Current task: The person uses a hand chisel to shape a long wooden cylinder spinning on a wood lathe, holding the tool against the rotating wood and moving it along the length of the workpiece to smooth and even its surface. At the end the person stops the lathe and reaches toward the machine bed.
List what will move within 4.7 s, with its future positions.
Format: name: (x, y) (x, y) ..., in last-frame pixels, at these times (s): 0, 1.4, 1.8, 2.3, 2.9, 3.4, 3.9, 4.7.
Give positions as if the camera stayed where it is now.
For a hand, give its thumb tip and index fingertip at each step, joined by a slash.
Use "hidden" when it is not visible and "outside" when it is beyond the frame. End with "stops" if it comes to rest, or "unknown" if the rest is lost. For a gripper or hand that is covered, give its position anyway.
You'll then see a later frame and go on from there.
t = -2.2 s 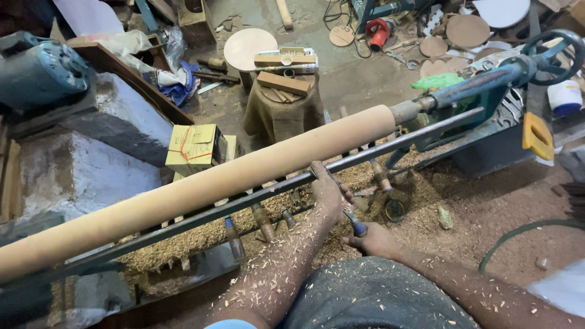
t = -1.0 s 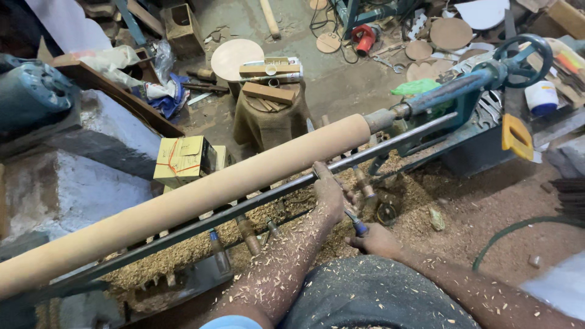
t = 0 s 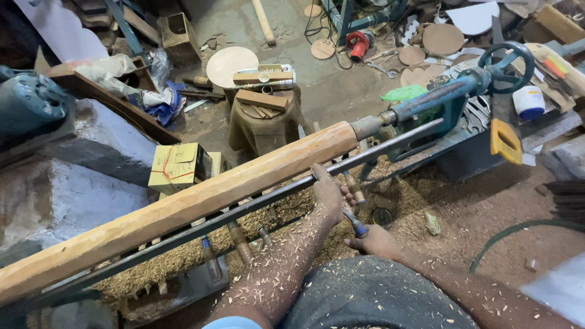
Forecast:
blue-handled turning chisel: (350, 217) (364, 201) (375, 195) (386, 194) (403, 188) (410, 182) (434, 221) (377, 212)
left hand: (313, 165)/(337, 183) (329, 147)/(353, 167) (340, 142)/(363, 163) (352, 140)/(375, 162) (367, 136)/(392, 156) (380, 132)/(404, 149) (367, 201)/(364, 210) (357, 164)/(377, 178)
right hand: (346, 242)/(361, 247) (358, 226)/(372, 233) (367, 220)/(384, 228) (380, 222)/(396, 228) (395, 216)/(411, 224) (408, 211)/(419, 216) (461, 236)/(465, 230) (370, 251)/(376, 243)

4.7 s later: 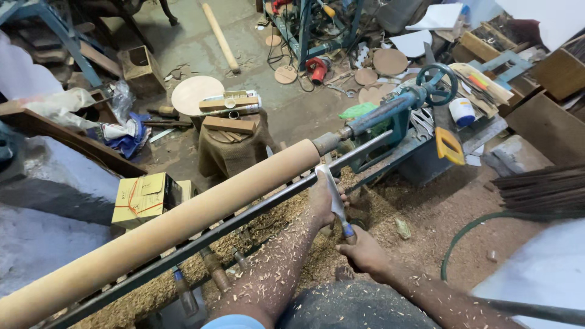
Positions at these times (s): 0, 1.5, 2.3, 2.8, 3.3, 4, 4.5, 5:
blue-handled turning chisel: (339, 211) (305, 215) (269, 246) (243, 267) (223, 284) (263, 256) (285, 240) (303, 227)
left hand: (318, 170)/(337, 181) (285, 168)/(309, 182) (245, 196)/(270, 209) (213, 218)/(241, 231) (183, 239)/(211, 251) (223, 211)/(249, 227) (249, 192)/(273, 209) (266, 179)/(288, 196)
right hand: (336, 247)/(341, 240) (302, 250)/(312, 244) (269, 281)/(277, 274) (248, 306)/(256, 299) (226, 319)/(241, 316) (265, 286)/(280, 293) (285, 269)/(301, 273) (303, 254)/(318, 258)

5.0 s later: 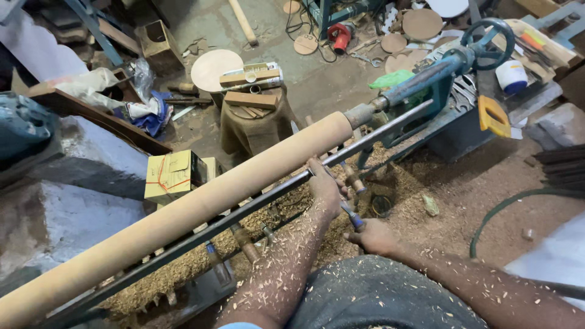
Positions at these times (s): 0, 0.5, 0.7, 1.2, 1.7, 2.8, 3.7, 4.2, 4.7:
blue-handled turning chisel: (346, 207) (358, 202) (361, 202) (401, 202) (359, 204) (374, 178) (401, 165) (395, 167) (369, 186)
left hand: (308, 157)/(331, 175) (319, 155)/(343, 171) (321, 157)/(345, 171) (359, 179)/(359, 201) (321, 160)/(344, 174) (340, 130)/(362, 147) (367, 118)/(389, 136) (360, 122)/(384, 139) (333, 137)/(357, 155)
right hand: (345, 235)/(361, 240) (356, 230)/(371, 236) (361, 232)/(376, 237) (430, 223)/(434, 222) (360, 234)/(375, 236) (371, 205)/(387, 212) (400, 195)/(414, 201) (397, 198)/(410, 202) (370, 219)/(386, 221)

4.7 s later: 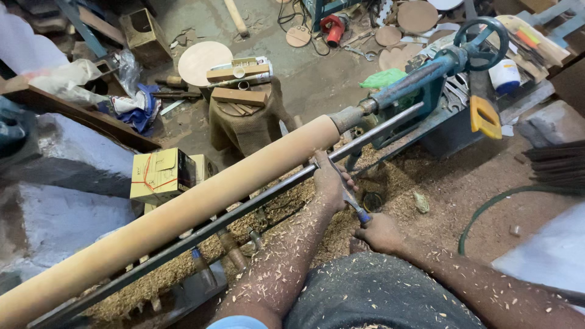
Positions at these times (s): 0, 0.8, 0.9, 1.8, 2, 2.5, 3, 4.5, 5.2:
blue-handled turning chisel: (352, 201) (313, 231) (309, 236) (310, 244) (333, 246) (293, 250) (304, 235) (284, 247) (248, 274)
left hand: (314, 151)/(339, 170) (275, 183)/(298, 201) (270, 186)/(294, 203) (273, 218)/(292, 242) (287, 237)/(294, 263) (251, 208)/(278, 223) (259, 191)/(288, 208) (241, 200)/(269, 218) (193, 234)/(221, 250)
right hand: (353, 233)/(369, 236) (316, 263)/(332, 266) (312, 268)/(327, 272) (340, 264)/(347, 263) (356, 269)/(363, 268) (298, 281)/(314, 281) (309, 263)/(322, 267) (287, 275)/(301, 277) (258, 299)/(274, 302)

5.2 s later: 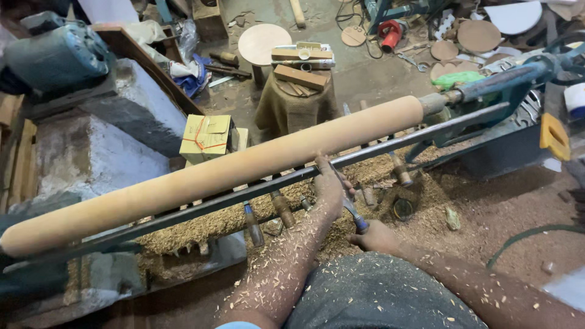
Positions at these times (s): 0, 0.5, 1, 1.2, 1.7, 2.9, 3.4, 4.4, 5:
blue-handled turning chisel: (351, 208) (329, 220) (326, 219) (334, 214) (357, 208) (376, 203) (357, 209) (314, 217) (293, 226)
left hand: (316, 158)/(339, 177) (290, 170)/(315, 190) (282, 170)/(310, 186) (295, 166)/(321, 183) (322, 154)/(344, 173) (349, 145)/(370, 170) (325, 153)/(346, 175) (279, 164)/(302, 184) (253, 177)/(279, 194)
right hand: (347, 238)/(362, 244) (328, 251)/(343, 255) (327, 248)/(342, 249) (334, 246)/(349, 248) (351, 235)/(365, 238) (369, 230)/(380, 238) (351, 235)/(365, 241) (310, 245)/(323, 249) (293, 256)/(304, 257)

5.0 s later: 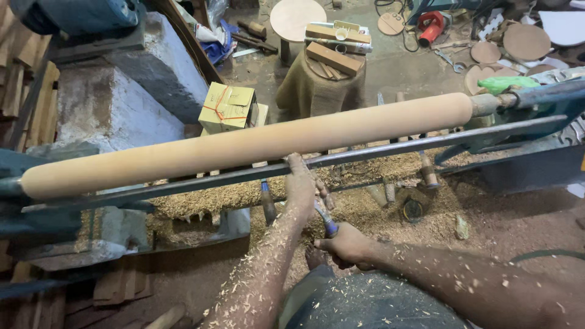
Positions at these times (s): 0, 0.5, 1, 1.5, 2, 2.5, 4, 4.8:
blue-handled turning chisel: (323, 213) (336, 220) (361, 215) (350, 217) (336, 219) (326, 215) (409, 202) (398, 202)
left hand: (289, 155)/(314, 177) (307, 158)/(329, 184) (337, 153)/(359, 179) (327, 154)/(346, 180) (307, 159)/(331, 184) (288, 162)/(317, 183) (391, 136)/(410, 162) (377, 136)/(396, 163)
right hand: (317, 243)/(329, 247) (327, 249)/(341, 256) (348, 241)/(363, 250) (338, 244)/(352, 253) (330, 249)/(341, 254) (323, 248)/(340, 249) (393, 227)/(406, 237) (383, 228)/(397, 240)

